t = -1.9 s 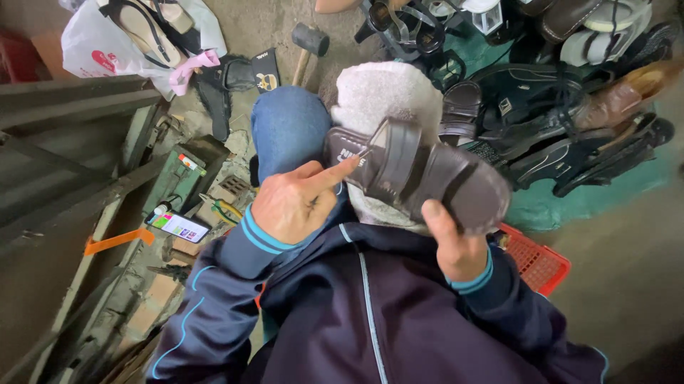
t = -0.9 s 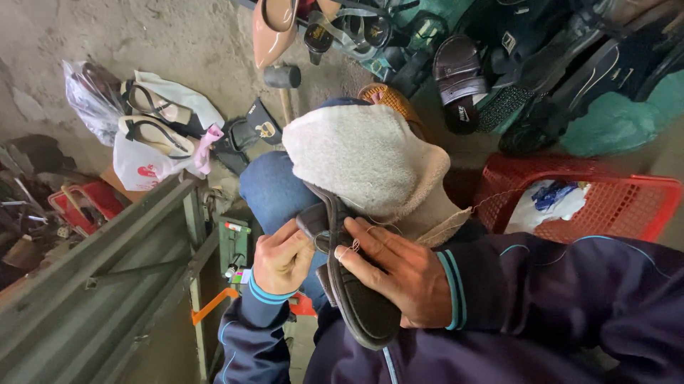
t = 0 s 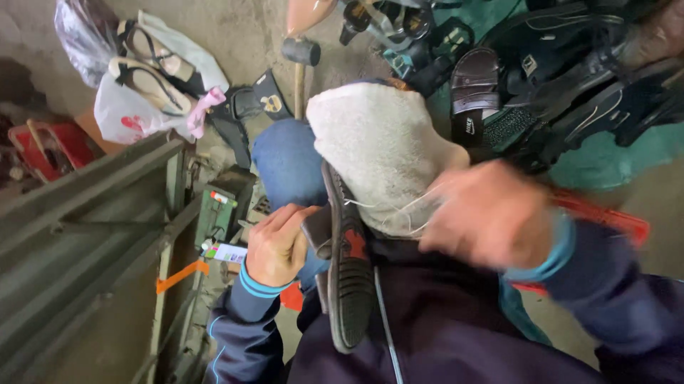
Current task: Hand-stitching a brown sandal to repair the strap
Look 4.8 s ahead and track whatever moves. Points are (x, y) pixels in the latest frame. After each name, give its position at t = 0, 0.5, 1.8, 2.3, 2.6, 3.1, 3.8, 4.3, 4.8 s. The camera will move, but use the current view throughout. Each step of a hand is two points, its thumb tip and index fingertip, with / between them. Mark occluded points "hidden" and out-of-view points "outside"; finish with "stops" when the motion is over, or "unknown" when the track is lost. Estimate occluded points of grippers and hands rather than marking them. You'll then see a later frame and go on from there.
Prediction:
brown Nike slide sandal: (344, 254) (342, 241) (352, 233) (339, 229) (349, 218) (390, 188) (386, 186) (384, 188) (386, 181)
stitching awl: hidden hidden (302, 227) (306, 243) (320, 233) (328, 217) (327, 204) (340, 191) (331, 186)
white stitching thread: (390, 211) (347, 206) (350, 194) (350, 216) (376, 223) (336, 182) (340, 173) (336, 182) (340, 171)
left hand: (310, 228)/(319, 209) (317, 211)/(328, 199) (322, 223)/(294, 242) (330, 245)/(313, 233) (345, 229)/(325, 210) (348, 208)/(337, 199) (347, 193)/(348, 187) (343, 197)/(338, 213) (339, 177)/(336, 177)
right hand: (436, 228)/(429, 205) (356, 211)/(357, 208) (378, 192)/(359, 190) (391, 230)/(373, 241) (446, 277)/(434, 290) (430, 217)/(420, 180) (430, 212)/(412, 191) (426, 211)/(408, 196) (425, 206)/(425, 194)

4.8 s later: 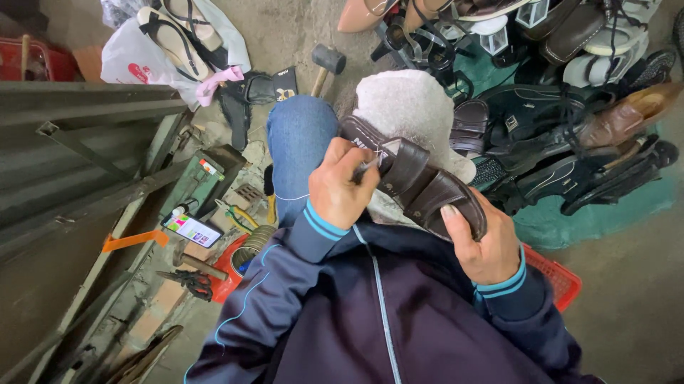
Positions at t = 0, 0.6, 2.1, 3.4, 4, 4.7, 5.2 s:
brown Nike slide sandal: (413, 178) (411, 172) (395, 181) (437, 166) (438, 169) (408, 193) (386, 213)
stitching awl: (363, 167) (180, 283) (381, 207) (379, 169) (389, 162) (367, 168) hidden
white stitching thread: (376, 156) (297, 208) (299, 201) (324, 185) (326, 185) (367, 162) (399, 189)
left hand: (374, 161)/(370, 160) (192, 279)/(186, 283) (369, 196)/(366, 163) (364, 197)/(378, 173) (371, 188)/(391, 167) (339, 189)/(371, 169) (340, 200)/(359, 181)
right hand: (445, 207)/(443, 200) (446, 191)/(449, 205) (416, 271)/(436, 173) (484, 186)/(498, 155) (482, 189)/(494, 160) (409, 230)/(429, 179) (387, 248)/(401, 201)

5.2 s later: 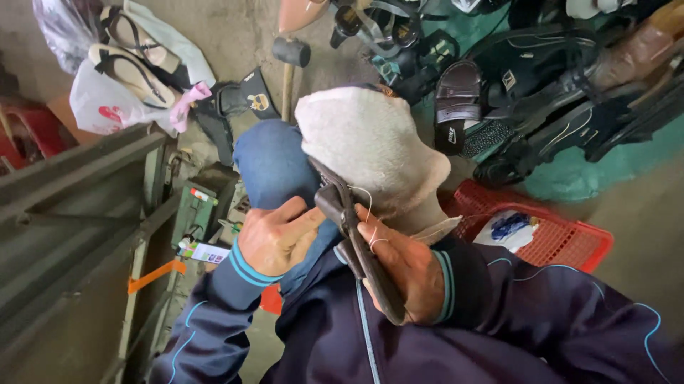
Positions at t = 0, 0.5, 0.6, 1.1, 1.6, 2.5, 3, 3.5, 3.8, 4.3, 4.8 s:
brown Nike slide sandal: (356, 237) (344, 244) (340, 243) (335, 239) (335, 228) (332, 227) (371, 193) (373, 194) (374, 192) (374, 193) (375, 187)
stitching awl: hidden hidden hidden hidden hidden (299, 242) (317, 227) (324, 226) (327, 212) (339, 227) (320, 191)
white stitching thread: (366, 208) (377, 221) (399, 228) (340, 214) (341, 199) (353, 237) (314, 190) (320, 184) (330, 182) (319, 190) (323, 178)
left hand: (313, 224)/(328, 202) (310, 221)/(309, 217) (310, 220)/(311, 210) (310, 214)/(316, 212) (310, 211)/(315, 203) (323, 242)/(300, 233) (339, 214)/(327, 209) (342, 222)/(345, 222) (337, 198)/(330, 185) (345, 213)/(332, 233) (317, 179)/(308, 186)
right hand: (366, 269)/(365, 226) (412, 263)/(416, 228) (458, 175)/(472, 170) (359, 235)/(352, 234) (357, 207)/(341, 182) (413, 282)/(397, 286) (414, 232)/(407, 182) (415, 223)/(404, 180) (418, 221)/(406, 178) (417, 230)/(398, 199) (416, 220)/(429, 239)

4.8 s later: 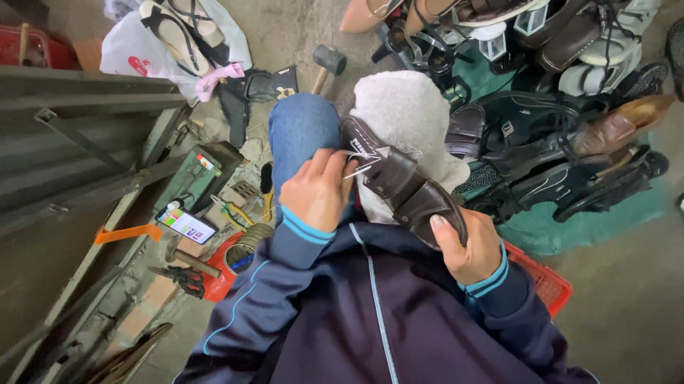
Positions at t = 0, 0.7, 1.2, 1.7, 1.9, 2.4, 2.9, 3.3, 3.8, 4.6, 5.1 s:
brown Nike slide sandal: (403, 183) (394, 178) (387, 179) (384, 181) (381, 179) (399, 170) (407, 175) (421, 166) (420, 170) (414, 178) (370, 203)
stitching awl: (355, 173) (194, 257) (352, 200) (378, 215) (376, 211) (379, 200) (381, 197) (362, 174) (381, 164) (377, 166) hidden
white stitching thread: (361, 162) (291, 199) (295, 182) (454, 160) (429, 182) (282, 187) (285, 189) (305, 187) (302, 191) (279, 190) (383, 185)
left hand: (355, 161)/(345, 166) (205, 262)/(201, 268) (352, 195)/(338, 167) (366, 196)/(364, 162) (366, 194)/(362, 160) (364, 183)/(369, 156) (367, 181)/(377, 158) (351, 197)/(362, 177) (362, 189)/(382, 171) (355, 192)/(378, 171) (319, 200)/(344, 180)
right hand: (436, 219)/(443, 241) (417, 210)/(428, 234) (395, 231)/(411, 225) (590, 152)/(566, 183) (522, 231)/(479, 196) (455, 252)/(446, 219) (418, 205)/(425, 185) (452, 183)/(469, 163) (450, 190)/(468, 172) (428, 196)/(448, 173) (370, 240)/(390, 193)

